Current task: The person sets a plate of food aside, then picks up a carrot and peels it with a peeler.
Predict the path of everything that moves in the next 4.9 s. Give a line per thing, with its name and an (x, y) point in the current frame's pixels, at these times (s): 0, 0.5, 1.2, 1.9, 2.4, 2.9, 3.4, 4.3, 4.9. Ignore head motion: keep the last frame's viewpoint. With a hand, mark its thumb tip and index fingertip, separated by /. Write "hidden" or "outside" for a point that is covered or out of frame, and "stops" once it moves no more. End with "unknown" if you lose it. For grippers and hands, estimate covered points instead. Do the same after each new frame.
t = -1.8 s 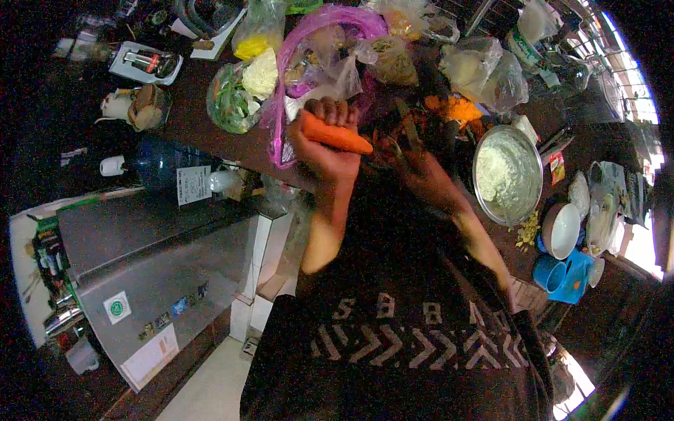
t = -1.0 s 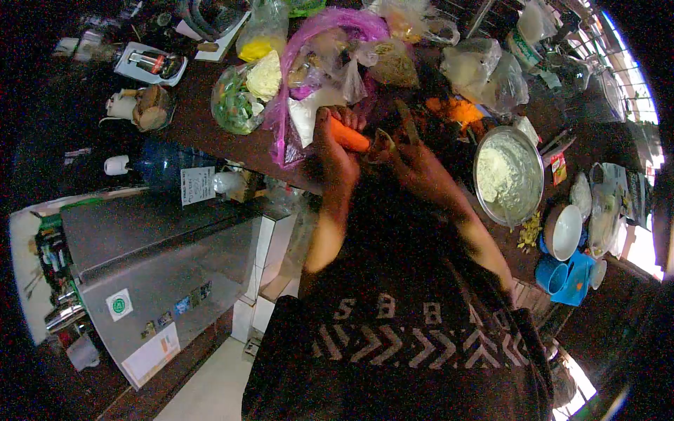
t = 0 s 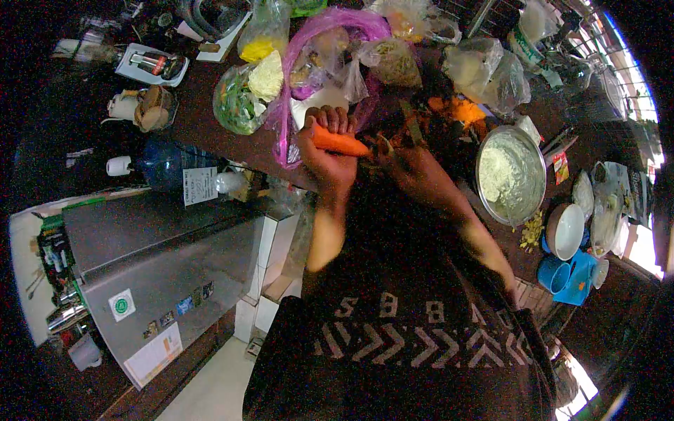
orange carrot: (338, 142) (334, 141) (361, 137) (371, 141) (375, 139) (365, 128) (375, 130) (384, 134) (383, 137)
Y-shaped vegetable peeler: (381, 151) (387, 147) (403, 137) (408, 139) (411, 137) (396, 141) (391, 144) (411, 127) (420, 125)
left hand: (311, 118)/(321, 128) (306, 117)/(316, 128) (391, 140)/(385, 131) (395, 146)/(388, 133) (398, 142)/(389, 132) (377, 114)/(368, 107) (369, 108)/(370, 106) (375, 119)/(385, 120) (388, 136)/(382, 110)
right hand: (386, 161)/(382, 155) (395, 158)/(396, 164) (406, 151)/(409, 155) (408, 155)/(410, 153) (412, 154)/(412, 150) (405, 153)/(400, 156) (395, 149)/(385, 157) (415, 143)/(407, 138) (425, 137)/(417, 129)

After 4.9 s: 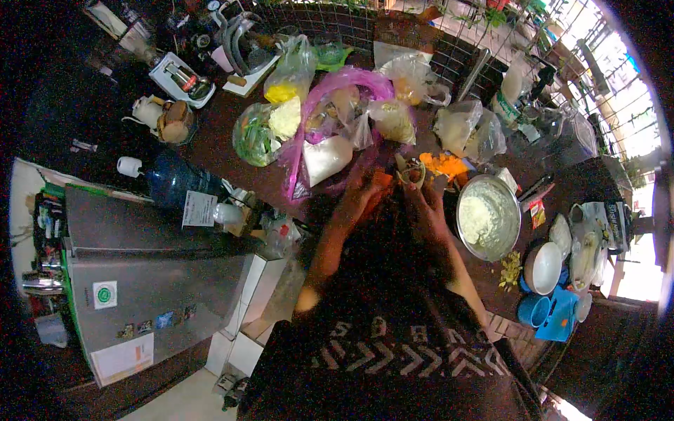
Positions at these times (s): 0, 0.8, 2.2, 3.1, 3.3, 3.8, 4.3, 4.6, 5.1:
orange carrot: (379, 183) (374, 197) (373, 203) (370, 204) (359, 207) (354, 198) (376, 196) (379, 196) (384, 195)
Y-shaped vegetable peeler: (411, 175) (390, 198) (384, 203) (385, 204) (378, 204) (391, 191) (401, 186) (406, 185) (411, 185)
left hand: (383, 182)/(381, 161) (383, 211)/(382, 183) (377, 211)/(384, 191) (376, 209)/(377, 191) (362, 217)/(364, 198) (360, 208)/(364, 182) (380, 213)/(385, 178) (382, 214)/(388, 178) (383, 210)/(381, 176)
right hand: (414, 185)/(409, 179) (401, 211)/(404, 205) (397, 217)/(399, 210) (400, 213)/(402, 207) (392, 213)/(394, 205) (403, 198)/(409, 185) (391, 203)/(393, 191) (399, 199)/(396, 188) (402, 194)/(401, 186)

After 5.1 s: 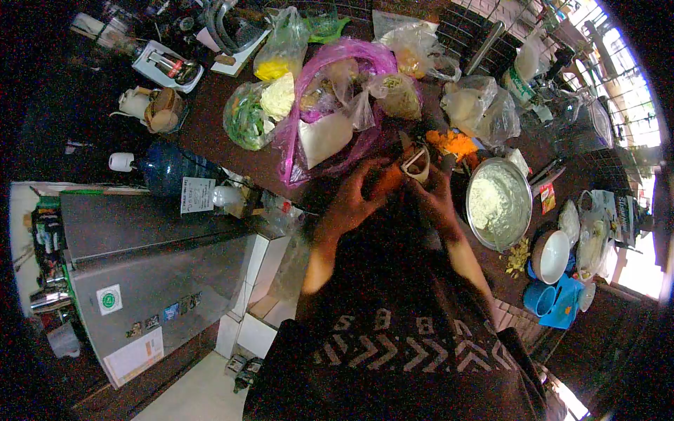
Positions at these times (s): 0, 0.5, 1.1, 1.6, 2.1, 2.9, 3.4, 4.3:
orange carrot: (388, 179) (381, 175) (374, 167) (377, 173) (385, 165) (361, 164) (365, 165) (372, 160)
Y-shaped vegetable peeler: (417, 166) (417, 164) (409, 173) (414, 165) (421, 157) (382, 177) (383, 173) (390, 172)
left hand: (388, 195)/(384, 159) (392, 187)/(380, 163) (377, 168)/(376, 151) (375, 164)/(385, 158) (363, 162)/(374, 141) (343, 162)/(365, 154) (356, 166)/(367, 160) (367, 163)/(378, 150)
right hand: (407, 177)/(406, 168) (404, 178)/(400, 163) (394, 192)/(402, 165) (401, 182)/(401, 164) (411, 167)/(407, 153) (387, 186)/(378, 179) (389, 183)/(378, 181) (402, 182)/(396, 183)

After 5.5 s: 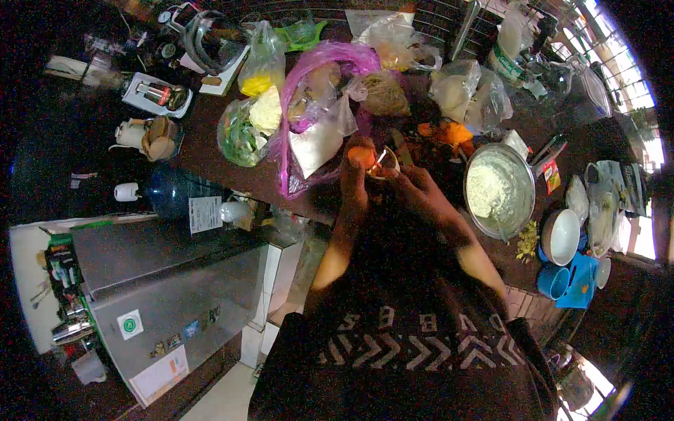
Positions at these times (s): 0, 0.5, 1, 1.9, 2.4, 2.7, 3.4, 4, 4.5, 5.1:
orange carrot: (362, 158) (346, 156) (351, 164) (364, 165) (361, 161) (360, 156) (358, 158) (350, 155) (350, 161) (352, 155)
Y-shaped vegetable peeler: (384, 165) (382, 188) (390, 176) (395, 168) (384, 165) (386, 164) (374, 166) (378, 163) (378, 185) (375, 168)
left hand: (354, 159)/(369, 147) (323, 151)/(346, 134) (342, 146)/(349, 151) (384, 172)/(373, 164) (346, 144)/(363, 148) (345, 143)/(367, 139) (360, 155)/(368, 149) (342, 149)/(349, 146) (342, 157)/(347, 146) (342, 148)/(355, 148)
right hand: (394, 173)/(385, 176) (391, 197)/(388, 202) (398, 183)/(395, 191) (402, 183)/(401, 154) (392, 182)/(384, 160) (391, 178)/(386, 152) (380, 178)/(369, 157) (389, 171)/(379, 155) (380, 196)/(378, 176) (382, 183)/(375, 171)

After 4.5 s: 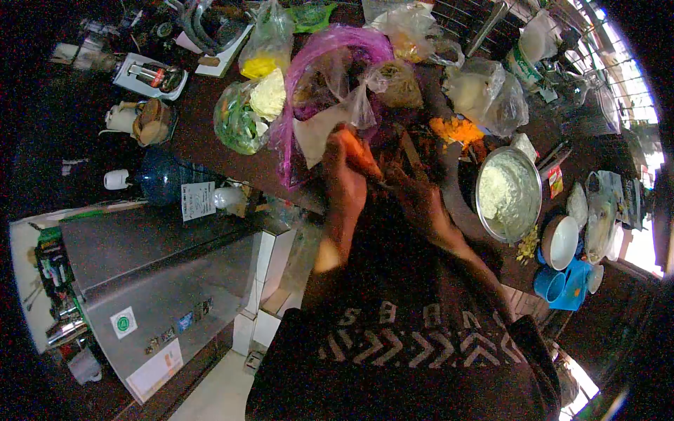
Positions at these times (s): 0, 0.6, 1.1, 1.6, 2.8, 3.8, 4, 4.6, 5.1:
orange carrot: (359, 154) (363, 148) (363, 147) (346, 149) (373, 144) (356, 147) (361, 151) (361, 148) (370, 146)
Y-shaped vegetable peeler: (388, 181) (386, 163) (387, 157) (402, 190) (385, 148) (389, 188) (399, 181) (386, 170) (395, 154)
left hand: (351, 149)/(355, 136) (354, 140)/(366, 140) (349, 141)/(357, 138) (311, 138)/(327, 121) (364, 141)/(381, 126) (328, 132)/(337, 116) (334, 137)/(348, 126) (346, 142)/(354, 135) (362, 139)/(370, 135)
right hand: (390, 192)/(388, 172) (393, 179)/(386, 166) (401, 177)/(392, 165) (412, 195)/(407, 176) (394, 165)/(389, 141) (398, 196)/(387, 182) (410, 189)/(401, 173) (401, 186)/(386, 171) (409, 175)/(399, 156)

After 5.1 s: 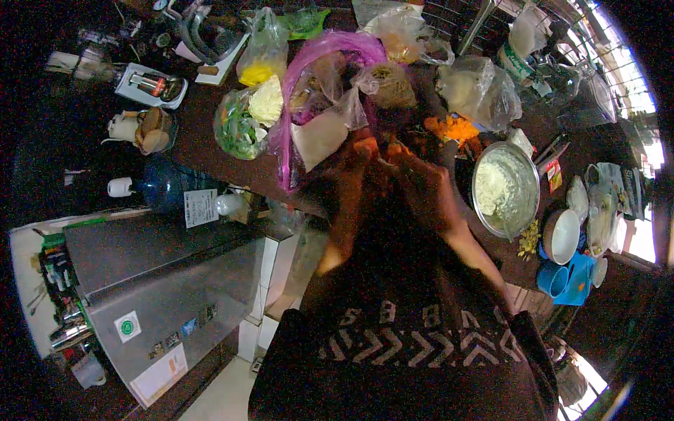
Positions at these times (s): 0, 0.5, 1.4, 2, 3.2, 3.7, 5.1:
orange carrot: (365, 147) (360, 150) (383, 171) (391, 200) (363, 179) (375, 179) (366, 159)
Y-shaped vegetable peeler: (390, 154) (389, 185) (410, 183) (411, 200) (392, 180) (400, 184) (382, 180)
left hand: (357, 140)/(365, 137) (332, 138)/(345, 131) (386, 181)/(375, 158) (387, 208)/(372, 186) (353, 172)/(363, 164) (364, 175)/(375, 159) (352, 145)/(367, 129)
right hand: (405, 174)/(393, 155) (405, 198)/(396, 183) (413, 194)/(408, 174) (417, 219)/(415, 181) (399, 181)/(404, 159) (405, 193)/(400, 171) (396, 195)/(391, 176)

